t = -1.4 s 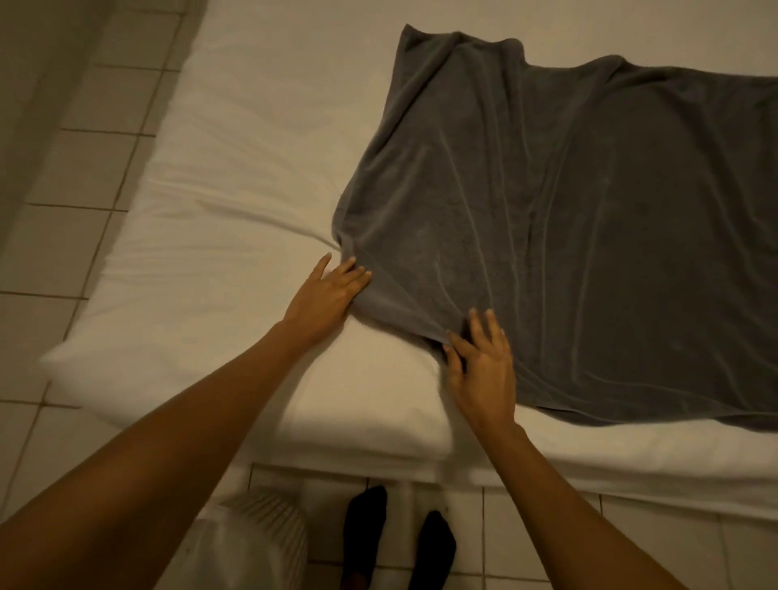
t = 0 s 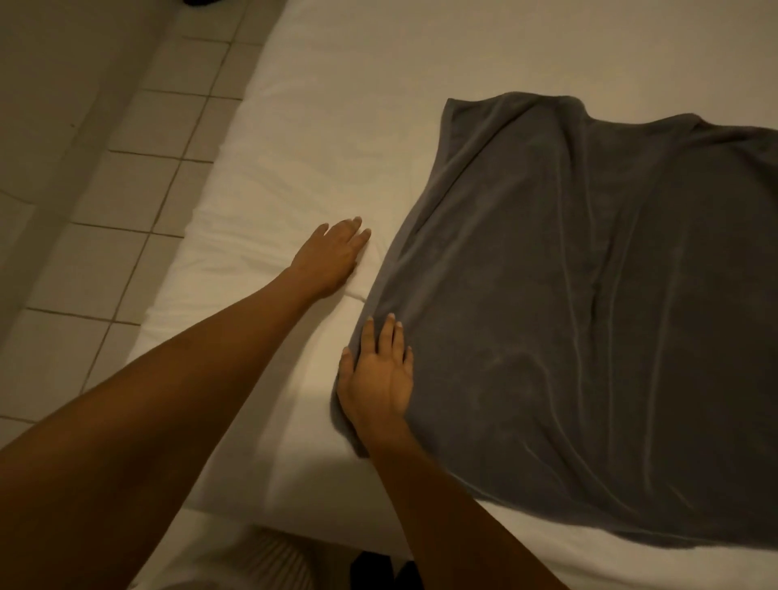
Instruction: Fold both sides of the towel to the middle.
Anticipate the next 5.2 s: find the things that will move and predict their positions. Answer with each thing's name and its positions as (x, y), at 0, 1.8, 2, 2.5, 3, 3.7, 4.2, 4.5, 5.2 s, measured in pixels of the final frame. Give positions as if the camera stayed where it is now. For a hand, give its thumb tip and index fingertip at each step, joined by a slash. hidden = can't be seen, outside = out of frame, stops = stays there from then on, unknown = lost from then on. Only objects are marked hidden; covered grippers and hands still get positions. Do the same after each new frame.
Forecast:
dark gray towel: (620, 316) (664, 341) (693, 345) (722, 326) (734, 329) outside outside outside outside
left hand: (354, 255)/(365, 220) (465, 187)/(476, 168) (498, 164)/(500, 153) (558, 135)/(578, 99) (752, 105)/(770, 67) outside outside outside outside
right hand: (348, 344)/(376, 313) (406, 376)/(435, 363) (504, 383)/(512, 389) (689, 410)/(722, 386) outside outside outside outside outside

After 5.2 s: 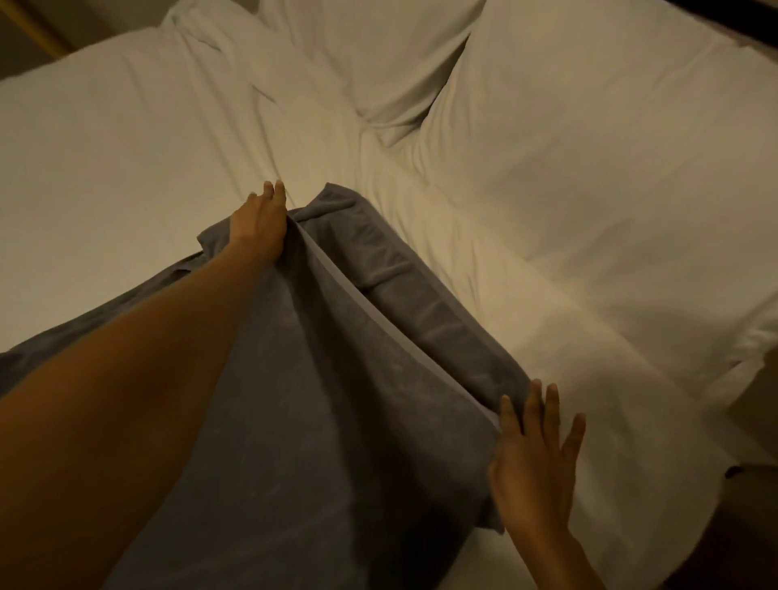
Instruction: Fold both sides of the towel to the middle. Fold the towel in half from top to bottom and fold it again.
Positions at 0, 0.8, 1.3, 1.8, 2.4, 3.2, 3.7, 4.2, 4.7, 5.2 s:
dark gray towel: (304, 414) (349, 370) (318, 391) (318, 391) (318, 391) (318, 391) (320, 349) (305, 351) (306, 348) (311, 349)
left hand: (273, 224)/(275, 178) (359, 168)/(353, 141) (393, 233)/(371, 212) (388, 278)/(374, 256) (399, 502)/(375, 465) outside outside outside outside outside
right hand: (489, 432)/(504, 379) (558, 362)/(559, 324) (473, 363)/(475, 333) (478, 388)/(473, 353) (520, 480)/(519, 429) (555, 452)/(531, 411) (582, 470)/(548, 430) (533, 507)/(522, 465) (506, 475)/(496, 457) (503, 467)/(490, 432)

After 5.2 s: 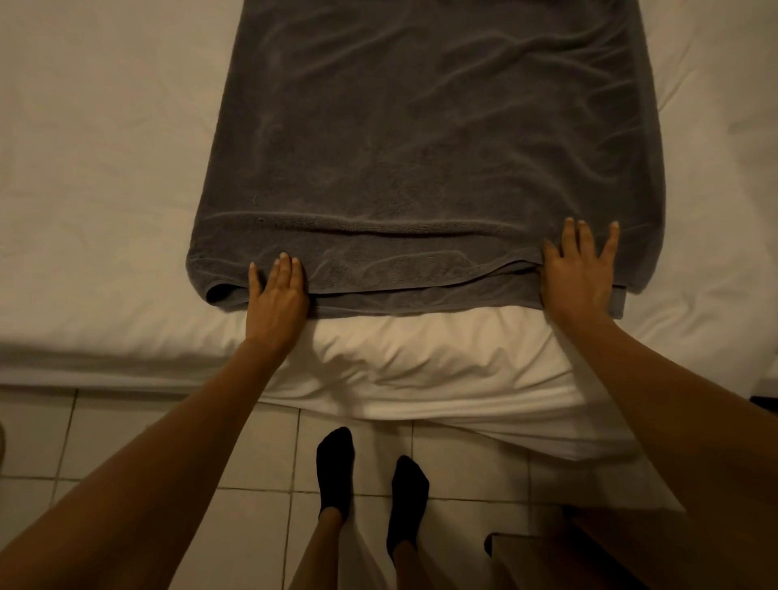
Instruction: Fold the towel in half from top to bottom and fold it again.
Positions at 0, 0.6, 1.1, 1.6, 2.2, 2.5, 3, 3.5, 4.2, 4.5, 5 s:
dark gray towel: (435, 134) (434, 130) (436, 137) (434, 126) (428, 131) (418, 164) (411, 172) (409, 172) (391, 183) (402, 138) (415, 134)
left hand: (300, 289)/(289, 253) (275, 324)/(284, 286) (284, 304)/(280, 258) (303, 294)/(290, 253) (252, 303)/(252, 257) (217, 349)/(215, 298) (194, 339)/(192, 292) (159, 324)/(178, 279) (95, 339)/(115, 279) (132, 229)/(123, 171) (199, 65)/(206, 34)
right hand: (542, 273)/(553, 242) (570, 326)/(563, 292) (565, 285)/(570, 248) (550, 292)/(544, 246) (581, 301)/(576, 257) (575, 362)/(570, 313) (581, 385)/(583, 327) (612, 385)/(620, 318) (651, 417)/(649, 323) (687, 282)/(690, 222) (622, 115)/(629, 62)

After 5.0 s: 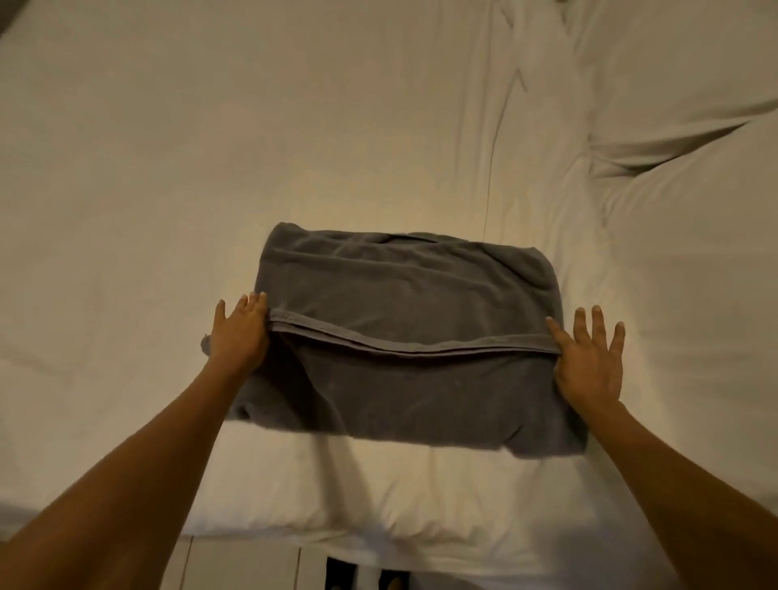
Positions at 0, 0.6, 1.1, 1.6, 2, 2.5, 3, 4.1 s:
dark gray towel: (407, 341) (412, 301) (409, 303) (409, 303) (406, 302) (383, 350) (358, 410) (366, 415)
left hand: (257, 319)/(261, 291) (282, 217)/(281, 197) (350, 295)/(334, 266) (307, 348)/(307, 317) (292, 354)/(294, 319) (257, 408)/(259, 371) (208, 482)/(212, 437) (153, 412)/(155, 397)
right hand: (553, 350)/(555, 313) (547, 242)/(548, 218) (457, 312)/(470, 289) (471, 383)/(466, 339) (475, 369)/(463, 334) (461, 435)/(449, 390) (431, 502)/(427, 453) (276, 463)/(293, 432)

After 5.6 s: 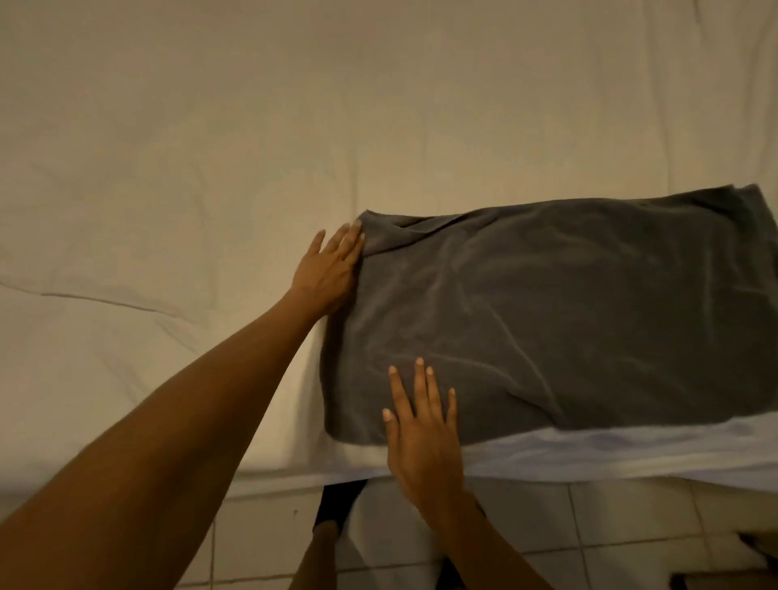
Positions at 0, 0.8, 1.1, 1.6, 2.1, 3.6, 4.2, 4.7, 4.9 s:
dark gray towel: (553, 316) (548, 313) (549, 316) (567, 305) (621, 304) (685, 303) (671, 310) stops
left hand: (360, 268)/(363, 229) (365, 284)/(384, 241) (376, 271)/(395, 232) (388, 249)/(411, 219) (514, 209)/(533, 181) outside (736, 199)/(710, 178) outside/(772, 155) outside
right hand: (384, 408)/(394, 368) (316, 384)/(393, 355) (350, 411)/(403, 366) (411, 424)/(450, 401) (558, 408)/(607, 383) outside outside outside outside

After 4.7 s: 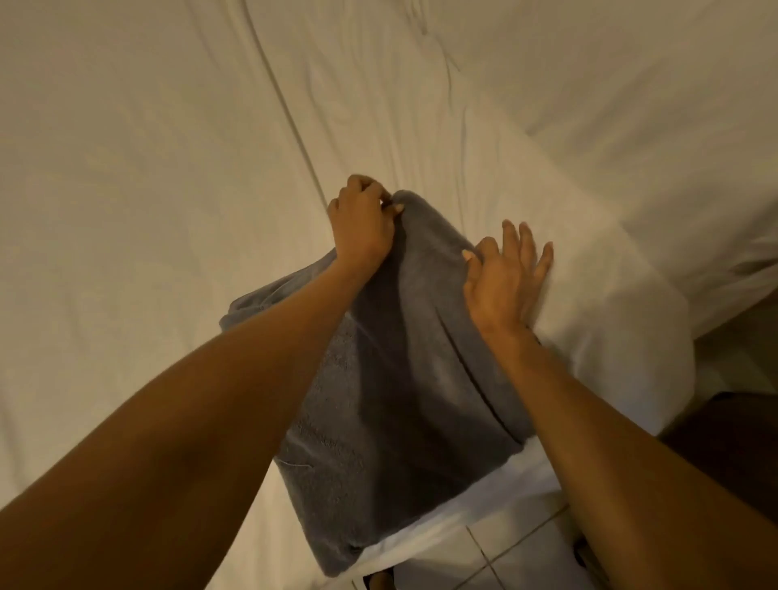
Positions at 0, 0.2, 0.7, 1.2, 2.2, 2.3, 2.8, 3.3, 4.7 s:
dark gray towel: (389, 377) (394, 375) (385, 375) (385, 375) (378, 366) (376, 365) (390, 372) (391, 381) (389, 395)
left hand: (393, 195)/(387, 199) (413, 188)/(407, 187) (313, 277)/(308, 274) (283, 300)/(270, 282) (393, 503)/(362, 454) (383, 503)/(356, 457) (367, 513)/(355, 463) (401, 524)/(361, 464) (331, 493)/(293, 436)
right hand: (475, 248)/(483, 247) (482, 252)/(490, 257) (417, 247)/(426, 228) (414, 270)/(418, 230) (556, 413)/(553, 395) (563, 407)/(560, 393) (599, 419)/(587, 409) (568, 446)/(551, 404) (495, 438)/(473, 360)

